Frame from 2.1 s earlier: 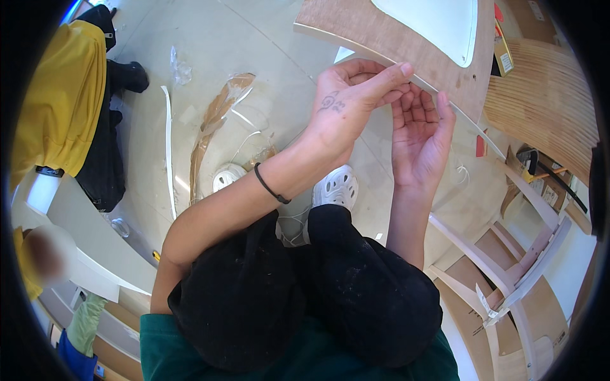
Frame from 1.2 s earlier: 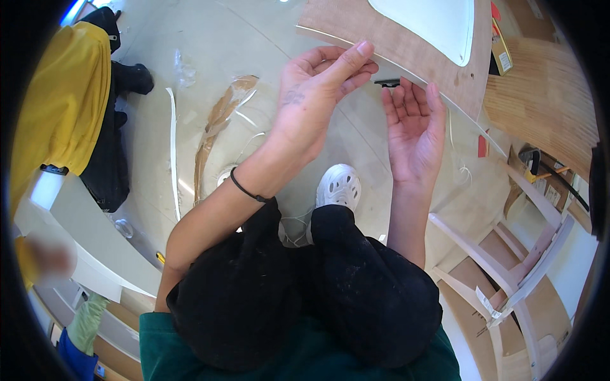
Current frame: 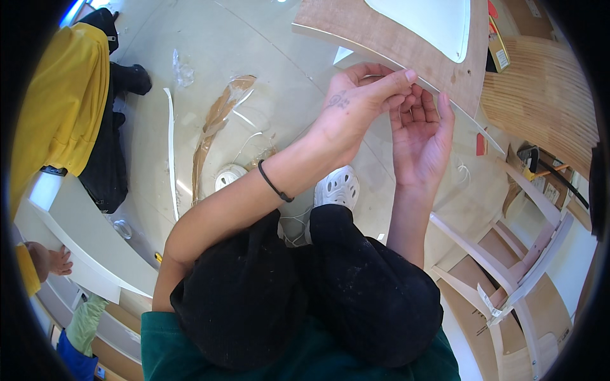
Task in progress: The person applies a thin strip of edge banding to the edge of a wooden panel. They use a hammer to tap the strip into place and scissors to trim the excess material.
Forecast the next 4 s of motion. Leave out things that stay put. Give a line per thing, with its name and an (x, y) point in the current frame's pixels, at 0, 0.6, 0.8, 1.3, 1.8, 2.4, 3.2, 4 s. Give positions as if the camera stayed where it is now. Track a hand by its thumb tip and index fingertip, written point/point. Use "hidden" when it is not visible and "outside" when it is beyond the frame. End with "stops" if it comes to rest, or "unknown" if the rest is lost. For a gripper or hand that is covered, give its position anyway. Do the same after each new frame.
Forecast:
thin white edge banding strip: (422, 82) (422, 81) (422, 82) (420, 80) (438, 95) (427, 91) (419, 85) (417, 84)
left hand: (407, 74)/(404, 78) (408, 72)/(405, 78) (410, 72)/(406, 78) (401, 89)/(390, 93) (393, 87)/(414, 86) (397, 78)/(413, 80) (402, 67)/(397, 75) (405, 71)/(399, 77)
right hand: (447, 98)/(422, 87) (449, 96)/(425, 86) (448, 96)/(425, 87) (441, 118)/(430, 110) (435, 106)/(458, 107) (436, 98)/(447, 98) (439, 95)/(426, 93) (439, 99)/(425, 92)

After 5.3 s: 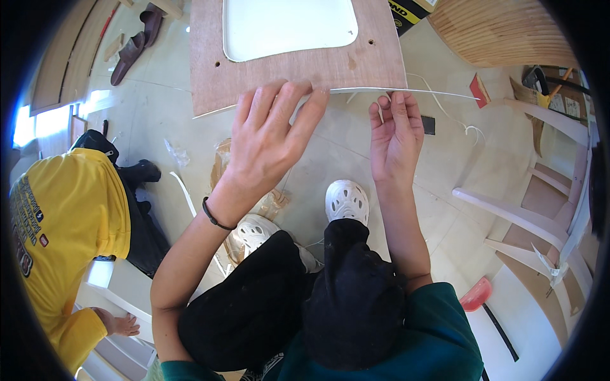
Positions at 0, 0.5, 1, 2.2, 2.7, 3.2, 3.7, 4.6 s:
thin white edge banding strip: (343, 90) (338, 90) (345, 89) (325, 90) (324, 90) (326, 88) (331, 84) (324, 82)
left hand: (302, 115)/(315, 91) (304, 105)/(311, 86) (315, 108)/(313, 103) (290, 93)/(309, 97) (289, 91)/(307, 94) (289, 89)/(311, 91) (293, 83)/(328, 88) (302, 124)/(264, 126)
right hand: (402, 98)/(398, 91) (382, 99)/(376, 93) (361, 95)/(353, 89) (354, 90)/(331, 89) (350, 88)/(327, 85) (348, 124)/(361, 111) (337, 91)/(340, 77) (338, 81)/(343, 75)

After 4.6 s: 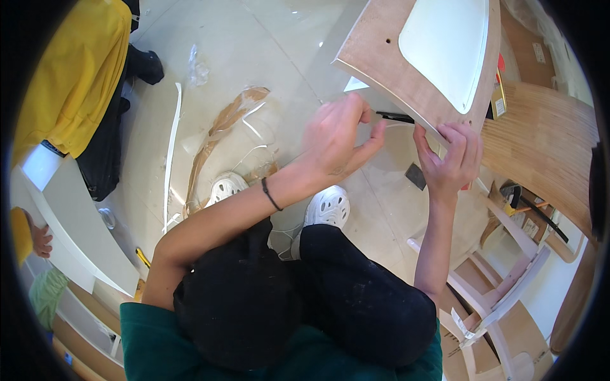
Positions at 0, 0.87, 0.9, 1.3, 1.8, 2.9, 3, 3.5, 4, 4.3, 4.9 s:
left hand: (388, 136)/(366, 116) (408, 113)/(387, 106) (416, 120)/(401, 115) (419, 113)/(410, 110) (418, 112)/(410, 112) (372, 78)/(376, 88) (373, 79)/(377, 88) (371, 77)/(371, 81) (373, 78)/(366, 80) (352, 62)/(349, 67) (341, 66)/(331, 56)
right hand: (426, 124)/(442, 128) (440, 137)/(419, 124) (441, 135)/(421, 121) (443, 132)/(425, 117) (443, 133)/(425, 117) (449, 150)/(433, 135) (448, 150)/(433, 135) (454, 150)/(440, 138) unknown

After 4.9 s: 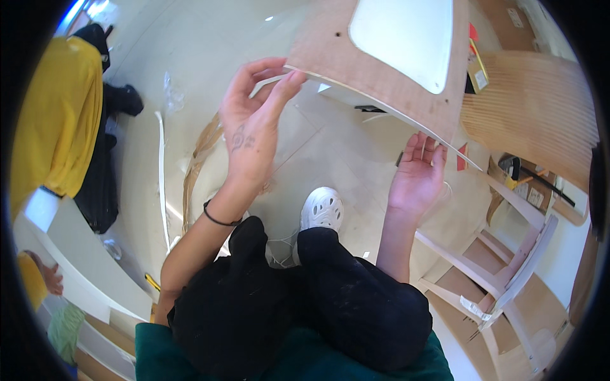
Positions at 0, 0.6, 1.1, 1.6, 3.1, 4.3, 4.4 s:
claw hammer with wooden handle: hidden hidden (170, 319) (170, 319) (195, 349) (254, 189) (273, 179)
left hand: (293, 71)/(285, 63) (284, 72)/(285, 65) (225, 133)/(223, 124) (192, 293)/(185, 301) (203, 367)/(203, 367) (236, 236)/(232, 210) (220, 182)/(220, 165)
right hand: (445, 152)/(440, 141) (440, 148)/(435, 139) (368, 124)/(362, 120) (261, 187)/(260, 184) (272, 178)/(272, 176) (252, 174)/(244, 146) (279, 163)/(274, 143)

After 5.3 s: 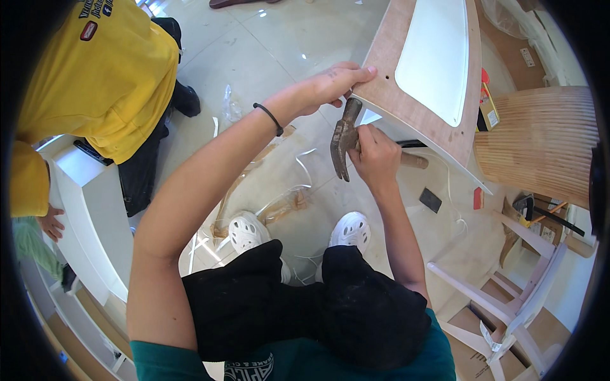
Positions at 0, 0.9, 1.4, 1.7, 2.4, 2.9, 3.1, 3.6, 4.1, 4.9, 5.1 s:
claw hammer with wooden handle: (351, 141) (367, 152) (387, 159) (387, 162) (407, 173) (413, 182) (415, 185) (446, 191) (442, 188) (453, 201) (439, 198)
left hand: (380, 71)/(367, 83) (378, 74)/(366, 92) (375, 120)/(390, 112) (379, 118)/(387, 112) (406, 133)/(414, 100) (403, 133)/(415, 95) (401, 132)/(414, 96) (427, 150)/(444, 113) (425, 146)/(439, 114) (434, 155)/(439, 118) (439, 159)/(440, 121)
right hand: (348, 145)/(359, 140) (365, 147)/(372, 146) (376, 155)/(385, 154) (373, 158)/(385, 156) (392, 163)/(397, 161) (398, 173)/(404, 176) (398, 176)/(404, 178) (418, 176)/(406, 180) (416, 171)/(405, 174) (421, 184)/(421, 184) (414, 197)/(422, 191)

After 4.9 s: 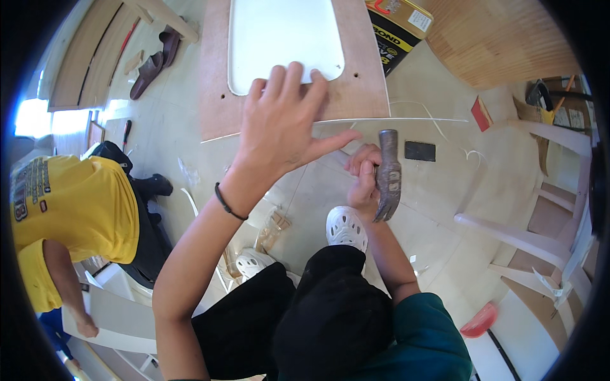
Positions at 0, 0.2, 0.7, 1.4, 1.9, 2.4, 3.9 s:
claw hammer with wooden handle: (385, 175) (374, 178) (410, 178) (404, 168) (385, 167) (367, 161) (282, 163)
left hand: (344, 125)/(317, 81) (353, 126)/(321, 83) (348, 120)/(325, 84) (347, 114)/(330, 82) (313, 119)/(305, 81) (253, 124)/(246, 84) (237, 126)/(225, 97)
right hand: (358, 161)/(361, 160) (365, 177)/(370, 165) (412, 197)/(434, 174) (402, 179)/(426, 157) (384, 181)/(410, 158) (366, 178)/(394, 157) (282, 181)/(299, 154)

